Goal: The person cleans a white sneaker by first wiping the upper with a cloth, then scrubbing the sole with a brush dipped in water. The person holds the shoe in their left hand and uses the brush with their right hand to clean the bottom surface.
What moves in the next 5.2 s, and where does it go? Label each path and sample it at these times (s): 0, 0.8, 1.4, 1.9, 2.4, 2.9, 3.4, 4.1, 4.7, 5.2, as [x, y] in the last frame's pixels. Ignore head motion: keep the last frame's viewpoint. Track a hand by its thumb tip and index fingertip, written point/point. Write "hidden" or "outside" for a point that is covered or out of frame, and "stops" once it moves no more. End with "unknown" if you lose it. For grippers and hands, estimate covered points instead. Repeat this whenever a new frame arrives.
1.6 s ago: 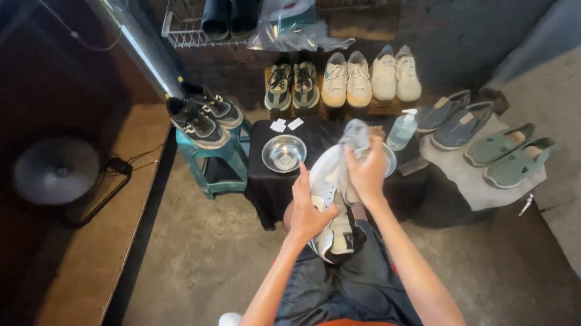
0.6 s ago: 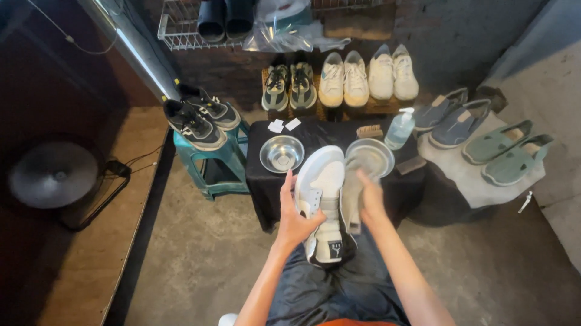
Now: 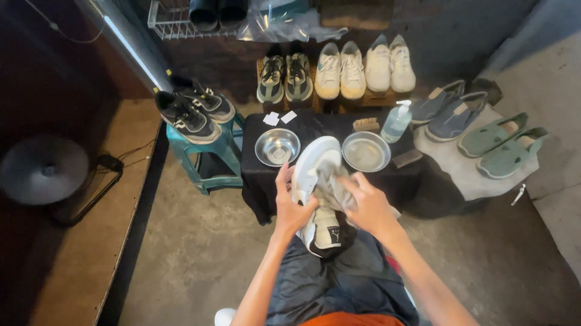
white and grey high-top sneaker: [320, 197] [317, 195] [314, 193] [320, 194] [311, 192] [296, 191] [306, 190] [317, 193] [309, 174] [318, 183]
grey cloth: [337, 186] [328, 185] [329, 211] [369, 238] [363, 191] [331, 258] [334, 170] [345, 193] [366, 221] [364, 217]
left hand: [314, 197]/[284, 161] [308, 193]/[276, 160] [310, 195]/[280, 162] [315, 193]/[285, 159] [300, 191]/[269, 160] [282, 186]/[256, 161] [300, 184]/[272, 157] [311, 191]/[283, 160] [284, 165]/[269, 163] [299, 178]/[291, 185]
right hand: [346, 208]/[340, 184] [346, 214]/[332, 193] [327, 213]/[324, 185] [377, 250]/[373, 233] [381, 183]/[379, 174] [337, 239]/[335, 238] [313, 198]/[308, 171] [348, 198]/[343, 195] [372, 250]/[379, 233] [303, 237]/[331, 227]

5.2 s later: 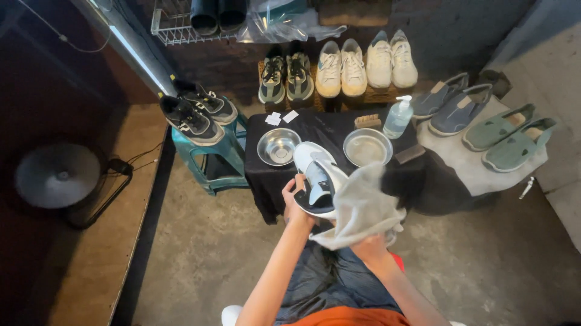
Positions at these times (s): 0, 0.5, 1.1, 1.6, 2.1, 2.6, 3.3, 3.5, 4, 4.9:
white and grey high-top sneaker: [320, 179] [327, 184] [315, 184] [313, 188] [307, 197] [308, 197] [306, 192] [304, 197] [304, 191] [318, 201]
grey cloth: [363, 210] [419, 251] [342, 243] [338, 217] [330, 235] [336, 246] [343, 238] [348, 244] [347, 235] [349, 198]
left hand: [302, 174]/[294, 181] [293, 175]/[298, 173] [287, 172]/[287, 166] [289, 179]/[294, 177] [284, 182]/[288, 183] [285, 187]/[289, 186] [291, 189]/[293, 189] [288, 190]/[291, 192] [290, 189]/[270, 195] [301, 154]/[303, 130]
right hand: [303, 231]/[330, 221] [395, 296]/[437, 280] [347, 247]/[353, 234] [333, 227]/[338, 193] [339, 240]/[333, 216] [340, 259]/[309, 220] [297, 237]/[299, 208] [304, 229]/[311, 196] [302, 220]/[317, 182] [310, 197]/[308, 153]

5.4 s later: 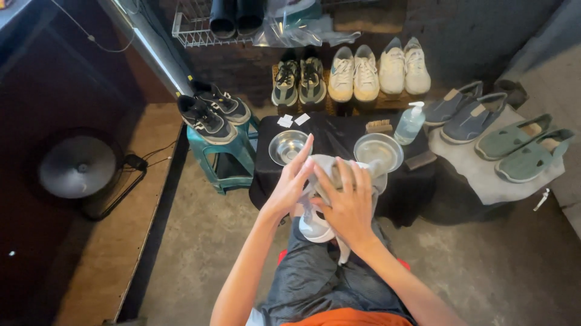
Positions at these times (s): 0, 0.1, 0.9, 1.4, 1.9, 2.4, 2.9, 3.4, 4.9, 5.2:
white and grey high-top sneaker: [322, 199] [322, 196] [327, 185] [324, 174] [322, 177] [317, 173] [320, 173] [318, 174] [322, 178] [321, 178]
grey cloth: [347, 186] [347, 186] [353, 206] [332, 214] [334, 197] [329, 206] [328, 208] [329, 202] [341, 202] [349, 210]
left hand: [312, 159]/[311, 135] [310, 156]/[310, 133] [278, 140]/[305, 125] [307, 146]/[300, 125] [270, 141]/[298, 125] [269, 140]/[295, 123] [303, 146]/[296, 127] [308, 154]/[291, 130] [303, 144]/[288, 130] [305, 142]/[289, 129]
right hand: [306, 202]/[314, 168] [311, 205]/[315, 173] [296, 182]/[306, 145] [311, 201]/[314, 182] [297, 182]/[300, 153] [310, 186]/[307, 170] [310, 192]/[304, 176] [312, 209]/[318, 190] [326, 218]/[315, 205] [333, 230]/[331, 216]

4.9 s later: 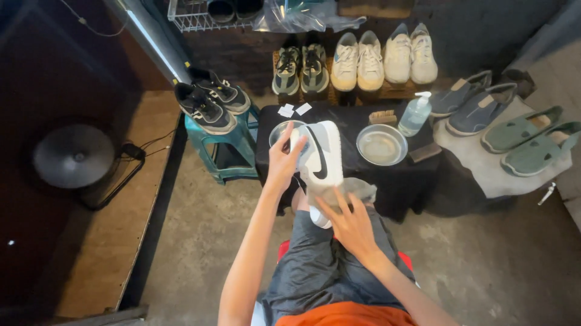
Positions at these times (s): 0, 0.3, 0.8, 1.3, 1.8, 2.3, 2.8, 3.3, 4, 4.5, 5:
white and grey high-top sneaker: [322, 170] [322, 170] [322, 170] [325, 171] [329, 171] [334, 180] [319, 166] [323, 149] [341, 163] [317, 170] [322, 172]
grey cloth: [342, 195] [350, 203] [345, 209] [329, 185] [349, 193] [358, 150] [408, 156] [373, 272] stops
left hand: [304, 135]/[288, 120] [305, 134]/[288, 119] [306, 131]/[290, 120] [319, 137]/[298, 118] [325, 138]/[301, 118] [330, 163]/[312, 130] [307, 154]/[289, 123] [330, 183]/[345, 175] [315, 150]/[295, 114] [308, 133]/[305, 115] [313, 132]/[314, 115]
right hand: [327, 212]/[315, 199] [334, 223]/[331, 209] [336, 234]/[319, 227] [330, 187]/[330, 176] [347, 194]/[347, 191] [350, 138]/[355, 142] [436, 134]/[434, 135] [362, 202]/[328, 214] [328, 186]/[373, 153] [318, 196]/[355, 163] [402, 161]/[428, 141]

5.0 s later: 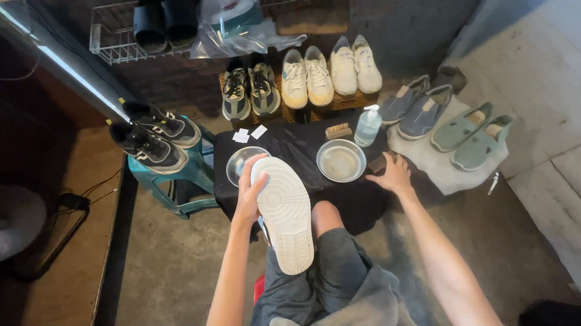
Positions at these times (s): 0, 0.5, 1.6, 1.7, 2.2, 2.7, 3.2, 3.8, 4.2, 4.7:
white and grey high-top sneaker: [283, 214] [287, 214] [285, 217] [286, 216] [287, 218] [287, 219] [288, 228] [291, 232] stops
dark brown scrubbing brush: [380, 163] [370, 144] [344, 149] [342, 155] [344, 158] [345, 148] [313, 201] [308, 185] [316, 179] [295, 191]
left hand: [267, 173]/[266, 153] [273, 173]/[273, 153] [275, 177]/[273, 154] [276, 177]/[272, 153] [277, 176]/[276, 159] [276, 179]/[272, 157] [288, 197]/[281, 167] [287, 204]/[278, 170] [286, 204]/[277, 167] [289, 229]/[278, 164]
right hand: [364, 177]/[385, 152] [356, 153]/[376, 132] [330, 151]/[349, 135] [329, 158]/[347, 144] [332, 157]/[352, 143] [333, 155]/[351, 136] [303, 226]/[310, 182] [297, 201]/[309, 163] [301, 197]/[317, 160] [283, 204]/[296, 168]

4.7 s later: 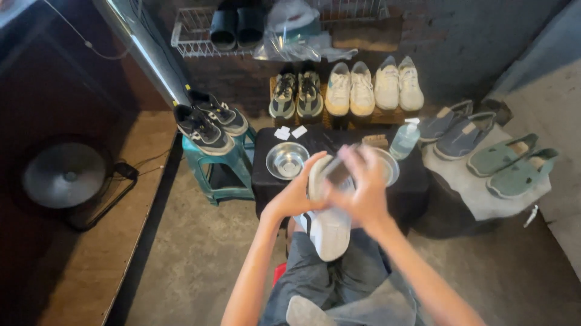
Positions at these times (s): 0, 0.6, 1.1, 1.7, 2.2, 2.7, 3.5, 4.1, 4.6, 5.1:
dark brown scrubbing brush: [338, 172] [339, 178] [347, 174] [364, 157] [364, 164] [364, 171] [360, 162] [341, 176] [352, 166] [355, 158]
left hand: [326, 206]/[326, 147] [331, 206]/[335, 146] [329, 206]/[335, 147] [336, 210]/[339, 147] [333, 211]/[337, 148] [334, 210]/[336, 148] [334, 210]/[336, 148] [336, 215]/[339, 155] [335, 212]/[339, 148] [334, 210]/[337, 146]
right hand: [324, 184]/[342, 152] [324, 192]/[336, 159] [330, 197]/[342, 159] [339, 174]/[360, 144] [339, 175]/[360, 149] [336, 182]/[361, 160] [332, 183]/[353, 152] [332, 201]/[337, 164] [335, 190]/[348, 151] [330, 188]/[343, 146]

